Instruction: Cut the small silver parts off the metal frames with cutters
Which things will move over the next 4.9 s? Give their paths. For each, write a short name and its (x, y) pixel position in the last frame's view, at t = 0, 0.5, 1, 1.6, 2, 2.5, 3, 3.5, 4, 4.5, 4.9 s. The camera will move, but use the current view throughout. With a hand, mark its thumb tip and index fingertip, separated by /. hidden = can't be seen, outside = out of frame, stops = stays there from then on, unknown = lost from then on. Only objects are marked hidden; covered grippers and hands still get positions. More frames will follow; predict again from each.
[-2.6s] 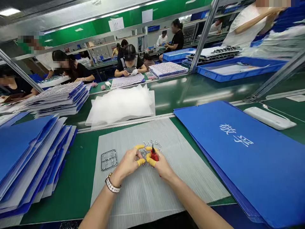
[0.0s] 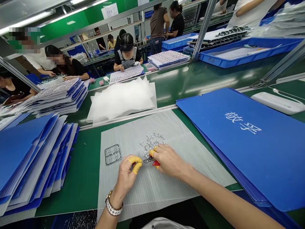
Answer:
red-handled cutters: (153, 162) (156, 157) (155, 156) (126, 146) (117, 145) (110, 169) (120, 166) (121, 166) (121, 166) (126, 158) (126, 158)
square metal frame: (113, 154) (113, 154) (113, 154) (111, 155) (110, 155) (108, 157) (112, 168) (113, 168) stops
left hand: (141, 163)/(142, 163) (141, 162)/(141, 161) (142, 159)/(142, 159) (109, 159)/(110, 156) (102, 157)/(99, 151) (100, 152)/(106, 144) (96, 163)/(115, 148) (99, 165)/(116, 149) stops
right hand: (157, 161)/(154, 159) (160, 157)/(159, 157) (158, 158)/(159, 159) (127, 149)/(127, 147) (118, 149)/(117, 146) (110, 169)/(108, 167) (121, 166)/(123, 161) (123, 168)/(124, 162) (123, 166)/(123, 160) (125, 159)/(130, 155) (125, 159)/(129, 155)

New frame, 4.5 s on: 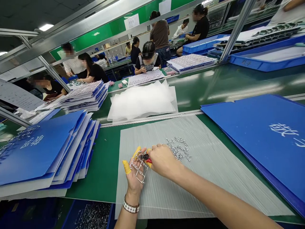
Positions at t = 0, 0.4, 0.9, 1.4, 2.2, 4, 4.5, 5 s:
red-handled cutters: (148, 159) (147, 158) (148, 159) (148, 159) (146, 170) (151, 162) (149, 169) (147, 177)
square metal frame: (139, 168) (139, 167) (139, 167) (140, 167) (137, 165) (136, 166) (140, 157) (144, 149)
right hand: (147, 160)/(151, 157) (147, 160)/(151, 156) (147, 159)/(152, 157) (148, 160)/(152, 158) (148, 170)/(151, 166) (154, 160)/(153, 161) unknown

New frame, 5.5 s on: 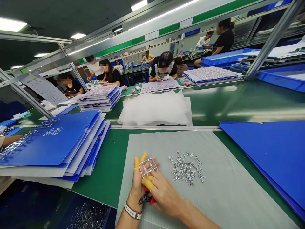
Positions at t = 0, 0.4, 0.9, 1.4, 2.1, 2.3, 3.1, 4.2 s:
red-handled cutters: (150, 198) (156, 172) (152, 175) (153, 176) (157, 169) (157, 170) (159, 175) (153, 181)
square metal frame: (148, 167) (144, 172) (146, 173) (147, 173) (147, 174) (148, 174) (144, 172) (143, 172)
left hand: (138, 157)/(149, 154) (137, 158)/(146, 154) (132, 162)/(145, 155) (134, 163)/(146, 155) (133, 163)/(146, 156) (134, 163)/(147, 156) (129, 160)/(145, 154) (128, 161)/(141, 153)
right hand: (153, 194)/(143, 185) (157, 174)/(158, 172) (150, 177)/(155, 172) (151, 178)/(156, 175) (156, 172)/(161, 169) (156, 172)/(161, 170) (159, 177)/(164, 174) (152, 185)/(157, 180)

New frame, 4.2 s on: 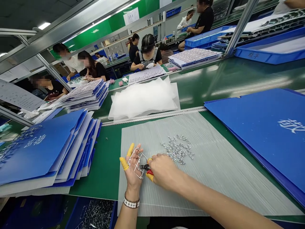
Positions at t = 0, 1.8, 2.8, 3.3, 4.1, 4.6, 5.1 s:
red-handled cutters: (148, 169) (149, 166) (157, 152) (159, 152) (160, 152) (158, 152) (164, 147)
left hand: (120, 156)/(134, 145) (89, 193)/(87, 185) (140, 160)/(140, 161) (151, 155)/(150, 156) (155, 155)/(154, 155) (153, 155)/(152, 156) (151, 154)/(149, 153)
right hand: (147, 172)/(152, 167) (155, 165)/(145, 164) (153, 157)/(149, 148) (154, 158)/(151, 147) (154, 157)/(153, 147) (152, 159)/(150, 147) (157, 150)/(155, 143)

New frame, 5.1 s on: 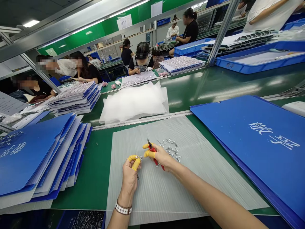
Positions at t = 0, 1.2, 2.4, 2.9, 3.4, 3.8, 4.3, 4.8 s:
red-handled cutters: (152, 151) (157, 155) (156, 163) (157, 164) (160, 164) (159, 161) (152, 166) (140, 176)
small silver part: (141, 158) (146, 157) (146, 162) (147, 164) hidden hidden hidden hidden
left hand: (140, 159)/(138, 158) (146, 159)/(144, 157) (144, 164)/(144, 161) (144, 166)/(145, 163) (145, 166)/(145, 163) (146, 164)/(147, 161) (135, 174)/(134, 171) (130, 175)/(132, 174)
right hand: (146, 154)/(144, 148) (149, 159)/(148, 151) (159, 164)/(157, 163) (161, 165)/(158, 163) (163, 165)/(161, 164) (160, 165)/(162, 165) (153, 170)/(156, 170) (142, 177)/(142, 176)

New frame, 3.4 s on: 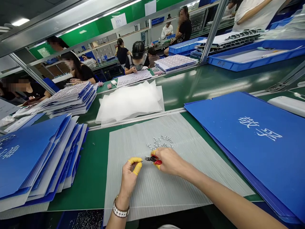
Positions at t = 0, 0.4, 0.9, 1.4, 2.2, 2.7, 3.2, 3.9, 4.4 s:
red-handled cutters: (155, 160) (155, 157) (148, 163) (137, 173) (133, 175) (145, 157) (151, 154) (145, 157) (143, 159)
small silver part: hidden hidden hidden hidden hidden (116, 168) (123, 165) (132, 162) (136, 164)
left hand: (141, 163)/(141, 160) (142, 161)/(143, 158) (132, 172)/(131, 168) (127, 172)/(129, 172) (116, 172)/(120, 171) (115, 165)/(114, 165) (122, 162)/(124, 159) (130, 160)/(131, 156) (137, 167)/(136, 163)
right hand: (159, 161)/(156, 161) (155, 161)/(157, 162) (149, 166)/(152, 166) (139, 173)/(138, 173) (138, 174)/(134, 174) (136, 161)/(138, 155) (143, 157)/(144, 151) (137, 161)/(138, 155) (135, 164)/(136, 158)

